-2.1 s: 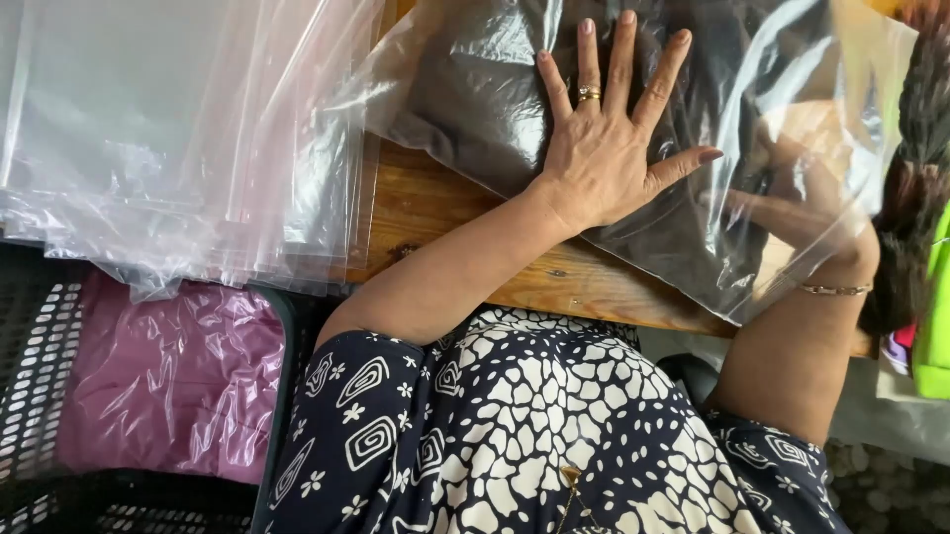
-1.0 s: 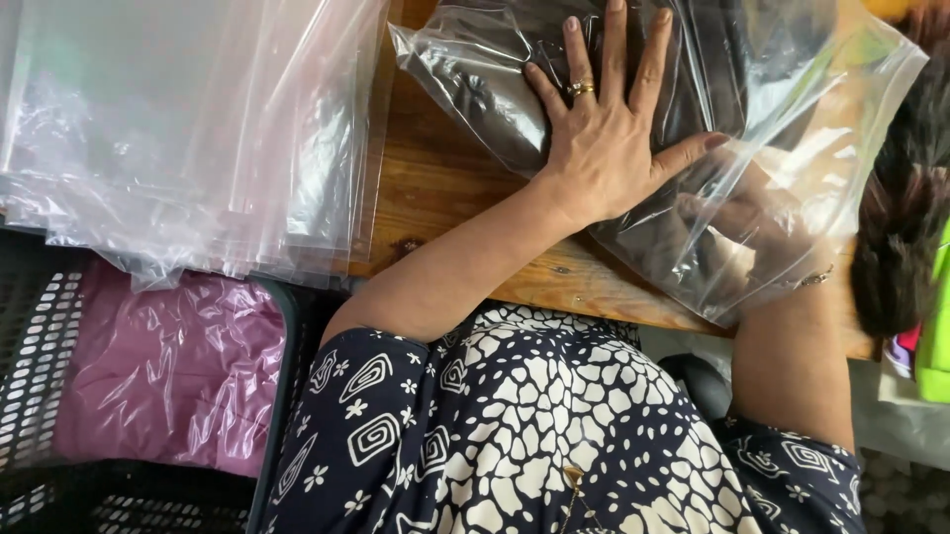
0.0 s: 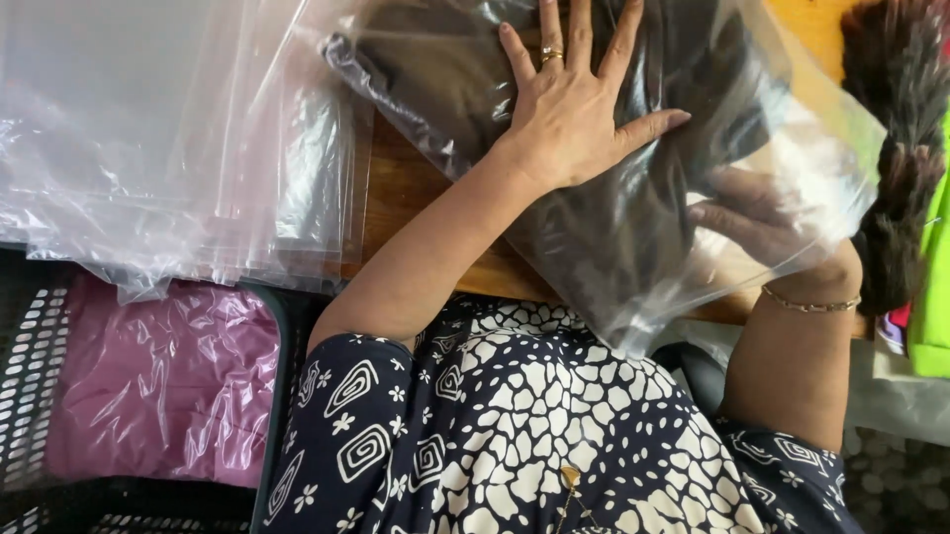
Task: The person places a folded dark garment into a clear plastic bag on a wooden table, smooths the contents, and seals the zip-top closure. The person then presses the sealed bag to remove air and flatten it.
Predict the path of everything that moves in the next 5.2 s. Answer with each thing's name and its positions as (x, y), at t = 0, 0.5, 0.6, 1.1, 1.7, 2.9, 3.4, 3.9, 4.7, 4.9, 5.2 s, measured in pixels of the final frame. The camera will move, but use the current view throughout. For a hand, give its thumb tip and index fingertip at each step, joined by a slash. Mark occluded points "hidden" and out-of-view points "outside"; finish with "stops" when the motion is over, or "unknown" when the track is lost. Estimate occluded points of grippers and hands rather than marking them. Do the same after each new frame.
clear zip-top plastic bag: (616, 133) (624, 153) (615, 154) (599, 179) (600, 151) (604, 151) (598, 165) (604, 162) (587, 139) (582, 133) (574, 122)
folded dark brown garment: (586, 126) (609, 138) (603, 139) (599, 164) (601, 143) (605, 144) (600, 154) (605, 151) (585, 130) (579, 124) (570, 114)
left hand: (678, 117)/(634, 4) (644, 157)/(570, 41) (615, 193)/(530, 77) (555, 199)/(527, 50) (617, 168)/(587, 64) (642, 33)/outside (631, 48)/outside (628, 46)/(593, 19) unknown

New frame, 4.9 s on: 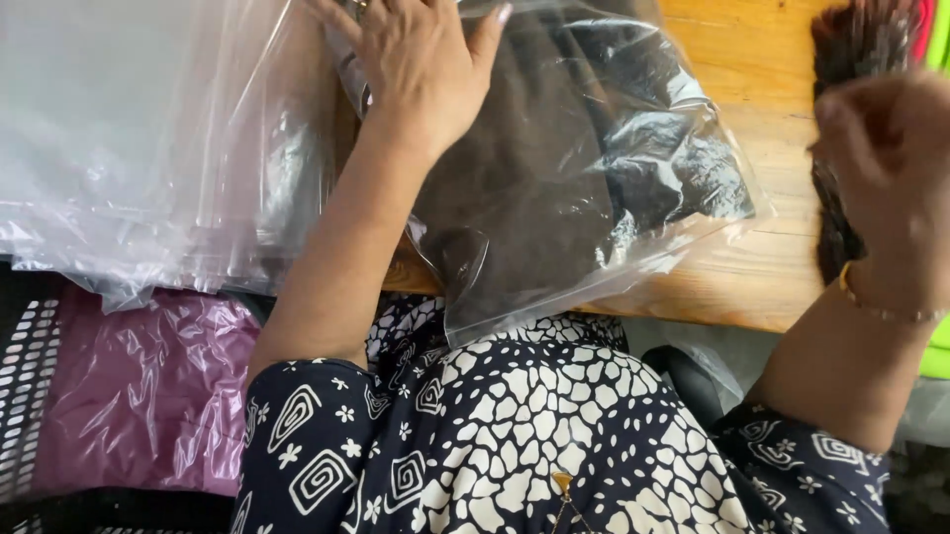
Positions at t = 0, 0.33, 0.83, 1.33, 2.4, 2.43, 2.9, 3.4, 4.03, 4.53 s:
clear zip-top plastic bag: (560, 136) (551, 126) (645, 174) (649, 171) (635, 158) (636, 156) (631, 158) (631, 158) (633, 154) (632, 163)
folded dark brown garment: (557, 128) (547, 118) (615, 173) (620, 172) (598, 158) (599, 157) (593, 152) (601, 151) (602, 153) (594, 155)
right hand: (817, 107)/(829, 107) (675, 248)/(683, 249) (826, 190)/(828, 154) (750, 264)/(734, 236) (794, 118)/(800, 69) (776, 107)/(784, 44) (782, 108)/(791, 107) (773, 85)/(761, 82) (774, 93)/(806, 65) (780, 113)/(793, 92)

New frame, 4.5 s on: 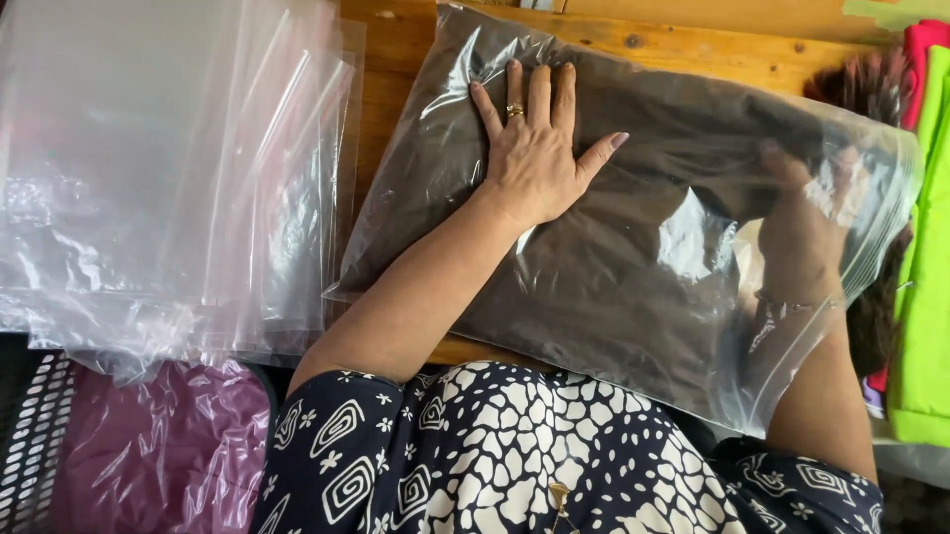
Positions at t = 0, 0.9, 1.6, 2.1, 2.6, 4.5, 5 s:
clear zip-top plastic bag: (623, 215) (619, 217) (612, 216) (610, 211) (615, 217) (595, 192) (613, 210)
folded dark brown garment: (586, 208) (575, 209) (576, 208) (581, 207) (568, 213) (553, 193) (593, 208)
left hand: (618, 136)/(564, 66) (601, 154)/(573, 82) (638, 152)/(638, 78) (635, 159)/(632, 88) (619, 186)/(590, 94) unknown

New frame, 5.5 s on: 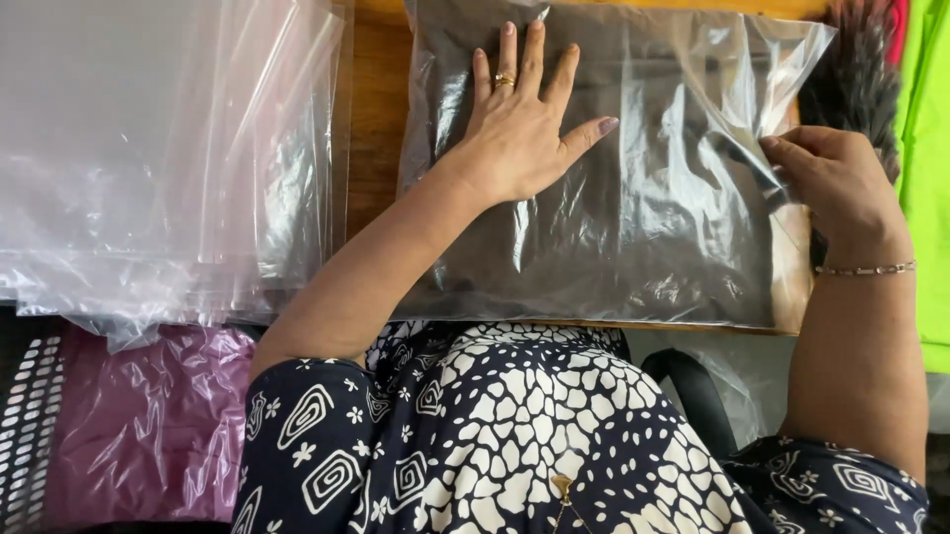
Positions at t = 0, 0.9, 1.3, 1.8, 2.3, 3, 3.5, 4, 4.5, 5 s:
clear zip-top plastic bag: (601, 163) (601, 162) (565, 159) (622, 155) (622, 154) (604, 150) (593, 168) (557, 169) (546, 166) (545, 172)
folded dark brown garment: (586, 163) (579, 163) (537, 161) (578, 157) (600, 154) (589, 151) (568, 165) (529, 168) stops
left hand: (608, 117)/(571, 41) (623, 147)/(594, 45) (633, 149)/(604, 39) (616, 141)/(579, 39) (616, 158)/(605, 69) (616, 154)/(602, 62) (583, 129)/(577, 61) unknown
right hand: (771, 136)/(771, 159) (722, 125)/(667, 104) (586, 136)/(579, 57) (745, 125)/(747, 93) (748, 96)/(778, 46) (609, 233)/(641, 156) (591, 229)/(615, 153) (624, 239)/(668, 160) (733, 181)/(725, 196) (728, 110)/(716, 111)

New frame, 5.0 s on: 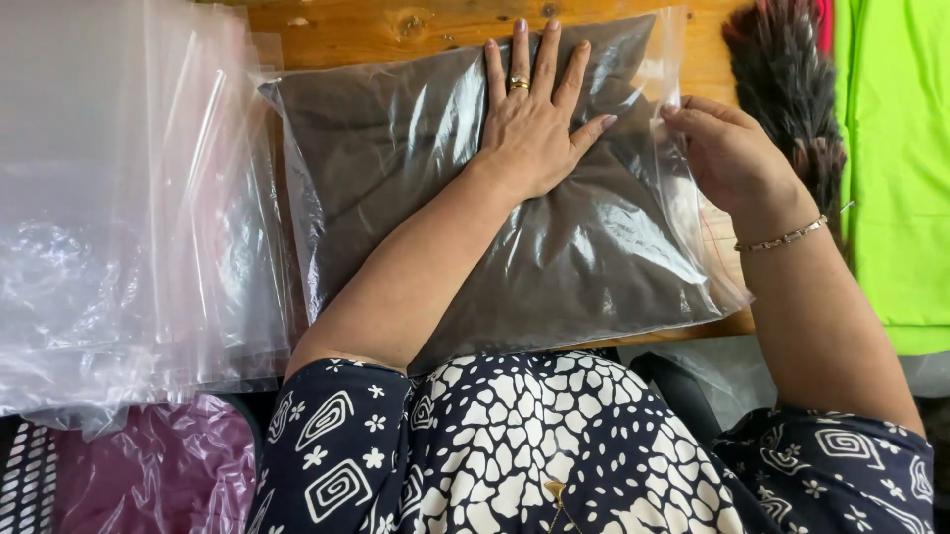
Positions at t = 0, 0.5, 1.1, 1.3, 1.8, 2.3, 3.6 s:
left hand: (611, 116)/(587, 38) (612, 126)/(599, 49) (618, 119)/(591, 38) (637, 131)/(624, 43) (646, 160)/(612, 49) (643, 160)/(611, 51) (625, 124)/(598, 46)
right hand: (666, 110)/(655, 112) (688, 98)/(702, 112) (663, 89)/(666, 76) (640, 85)/(626, 57) (614, 89)/(588, 61) (617, 77)/(591, 35) (727, 294)/(706, 287)

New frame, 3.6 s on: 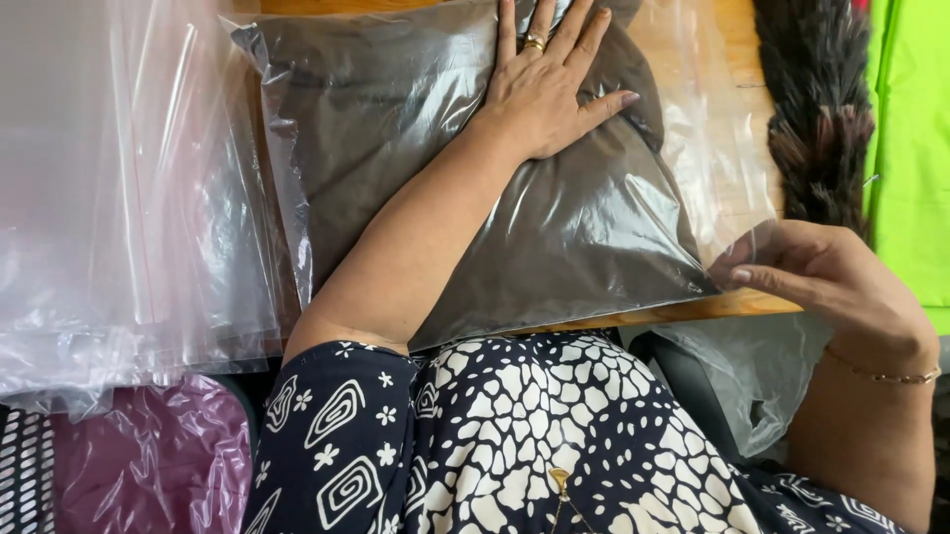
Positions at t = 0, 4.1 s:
clear zip-top plastic bag: (497, 163) (470, 185)
folded dark brown garment: (475, 166) (451, 186)
right hand: (734, 279)/(712, 271) (545, 226)/(567, 141)

